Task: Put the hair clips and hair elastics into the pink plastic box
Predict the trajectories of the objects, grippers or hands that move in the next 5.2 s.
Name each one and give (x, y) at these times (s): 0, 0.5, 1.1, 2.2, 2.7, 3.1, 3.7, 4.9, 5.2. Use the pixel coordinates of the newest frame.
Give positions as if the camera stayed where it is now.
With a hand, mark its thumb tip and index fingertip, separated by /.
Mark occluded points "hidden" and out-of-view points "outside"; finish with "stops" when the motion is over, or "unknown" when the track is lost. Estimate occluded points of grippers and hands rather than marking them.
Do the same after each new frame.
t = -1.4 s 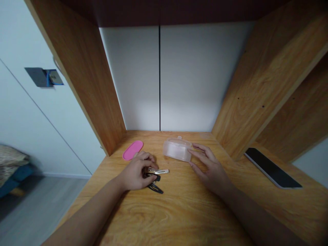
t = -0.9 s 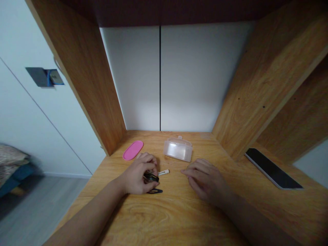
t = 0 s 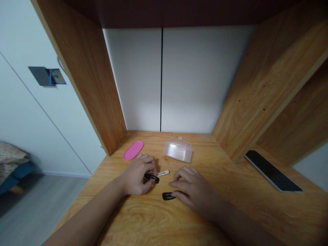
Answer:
black snap hair clip: (170, 196) (170, 198) (171, 200) (175, 181) (175, 180) (177, 177) (175, 174) (177, 176) (175, 177)
black snap hair clip: (152, 178) (159, 183) (158, 183) (160, 163) (161, 163) (162, 163) (165, 158) (171, 169) (171, 168)
left hand: (153, 182)/(155, 178) (158, 187)/(159, 185) (156, 185)/(161, 182) (162, 166)/(164, 159) (162, 171)/(172, 166) (160, 168)/(164, 158) (160, 164)/(161, 157) (175, 190)/(176, 181) (173, 185)/(176, 179)
right hand: (172, 193)/(170, 189) (172, 196)/(172, 192) (171, 201)/(173, 200) (179, 182)/(170, 180) (178, 180)/(181, 182) (180, 175)/(180, 165) (182, 171)/(182, 167) (182, 172)/(181, 171) (182, 174)/(181, 174)

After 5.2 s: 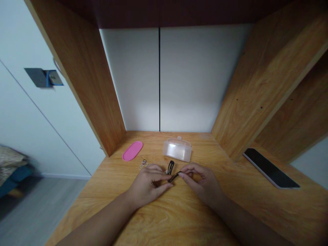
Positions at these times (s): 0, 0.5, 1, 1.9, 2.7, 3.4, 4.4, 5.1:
black snap hair clip: (175, 176) (175, 174) (176, 172) (175, 181) (171, 178) (178, 165) (180, 174) (179, 173)
black snap hair clip: (170, 168) (172, 170) (172, 174) (173, 180) (169, 176) (162, 156) (167, 163) (168, 168)
left hand: (172, 185)/(176, 179) (172, 184)/(175, 178) (169, 179)/(171, 169) (175, 195)/(176, 181) (173, 184)/(171, 177) (159, 164)/(158, 159) (167, 177)/(176, 170) (166, 176)/(166, 182)
right hand: (181, 173)/(181, 174) (183, 169)/(183, 171) (181, 172)/(179, 165) (182, 178)/(178, 178) (180, 178)/(176, 176) (186, 167)/(184, 165) (182, 168)/(181, 165) (179, 176)/(178, 164)

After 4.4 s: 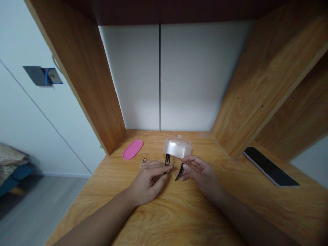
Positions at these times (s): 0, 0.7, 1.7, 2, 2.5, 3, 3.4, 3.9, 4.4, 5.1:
black snap hair clip: (180, 172) (180, 171) (179, 172) (179, 172) (179, 171) (177, 173) (172, 163) (165, 154) (165, 155) (166, 159)
black snap hair clip: (168, 161) (169, 166) (172, 164) (174, 167) (177, 172) (176, 173) (172, 163) (165, 154) (165, 154) (173, 164)
left hand: (167, 175)/(176, 168) (166, 174)/(166, 180) (167, 171)/(170, 169) (167, 173)/(169, 166) (170, 181)/(173, 178) (172, 183)/(174, 178) (164, 168)/(166, 169) (158, 162)/(161, 158) (156, 161)/(160, 158) (156, 160)/(162, 157)
right hand: (182, 166)/(181, 163) (180, 174)/(178, 162) (181, 172)/(181, 161) (180, 172)/(179, 156) (180, 173)/(179, 165) (178, 173)/(181, 167) (189, 158)/(190, 156) (186, 161)/(187, 149) (185, 166)/(186, 164) (188, 161)/(187, 158)

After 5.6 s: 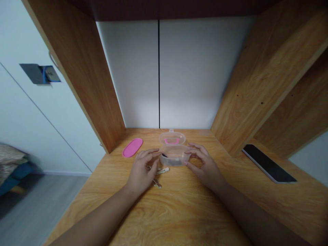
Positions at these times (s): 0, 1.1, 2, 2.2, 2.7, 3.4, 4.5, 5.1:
gold and white hair clip: (163, 171) (166, 178) (161, 161) (161, 160) (162, 158) (164, 165) (170, 166) (172, 166)
gold and white hair clip: hidden hidden (169, 182) (170, 182) (174, 171) (176, 167) (182, 168) (182, 166)
left hand: (156, 160)/(162, 154) (166, 179)/(164, 179) (157, 166)/(159, 155) (156, 165)/(160, 154) (157, 161)/(162, 161) (163, 168)/(168, 168) (171, 175)/(166, 161) (166, 171)/(171, 160)
right hand: (186, 161)/(185, 154) (185, 173)/(187, 178) (173, 186)/(177, 187) (172, 186)/(170, 182) (179, 173)/(170, 166) (178, 175)/(178, 166) (174, 177)/(184, 179) (176, 172)/(176, 178)

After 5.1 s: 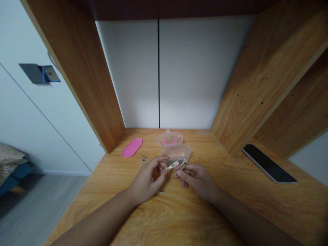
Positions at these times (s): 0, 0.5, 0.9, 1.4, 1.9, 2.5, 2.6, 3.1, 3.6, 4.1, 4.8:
gold and white hair clip: (172, 166) (173, 166) (167, 161) (164, 160) (165, 161) (165, 165) (165, 165) (168, 166) (171, 171) (172, 174) (175, 180)
gold and white hair clip: (182, 166) (182, 167) (179, 163) (180, 163) (179, 164) (180, 168) (179, 168) (177, 168) (179, 171) (176, 174) (177, 180)
left hand: (166, 172)/(170, 160) (166, 169)/(172, 167) (167, 168)/(164, 160) (164, 166)/(168, 168) (166, 169)/(168, 169) (170, 176)/(164, 173) (170, 175)/(164, 173) (169, 173)/(168, 173) (170, 174)/(171, 172) (174, 183)/(174, 184) (172, 181)/(174, 182)
right hand: (175, 172)/(175, 178) (175, 174)/(175, 181) (176, 172)/(177, 181) (175, 172)/(177, 181) (175, 176)/(178, 181) (174, 180)/(182, 182) (174, 180)/(181, 183) (174, 178)/(177, 182) (174, 182)/(176, 181) (173, 183)/(173, 182) (174, 183)/(171, 178)

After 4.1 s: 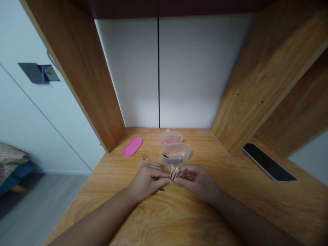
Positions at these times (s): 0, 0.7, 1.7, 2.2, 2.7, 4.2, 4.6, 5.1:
translucent pink plastic box with hinged lid: (174, 148) (174, 148) (177, 156) (175, 155) (171, 151) stops
gold and white hair clip: (172, 173) (175, 179) (183, 158) hidden hidden hidden hidden hidden
gold and white hair clip: (176, 173) (177, 179) (185, 158) hidden hidden hidden hidden hidden
silver metal hair clip: (160, 190) (160, 190) (160, 190) (160, 190) (160, 190) (164, 186) (167, 187) (170, 188)
metal hair clip with loops: (143, 159) (143, 159) hidden hidden hidden hidden (149, 162) (150, 162)
left hand: (174, 182)/(174, 183) (172, 180)/(174, 180) (166, 170)/(167, 165) (165, 167)/(165, 164) (159, 163)/(155, 147) (150, 161)/(144, 165) (151, 170)/(144, 173) (150, 169)/(147, 175)
right hand: (173, 181)/(173, 181) (174, 182)/(171, 177) (185, 161)/(183, 157) (185, 159)/(183, 152) (185, 161)/(182, 154) (171, 196)/(169, 195) (171, 189)/(165, 183) (175, 186)/(167, 188)

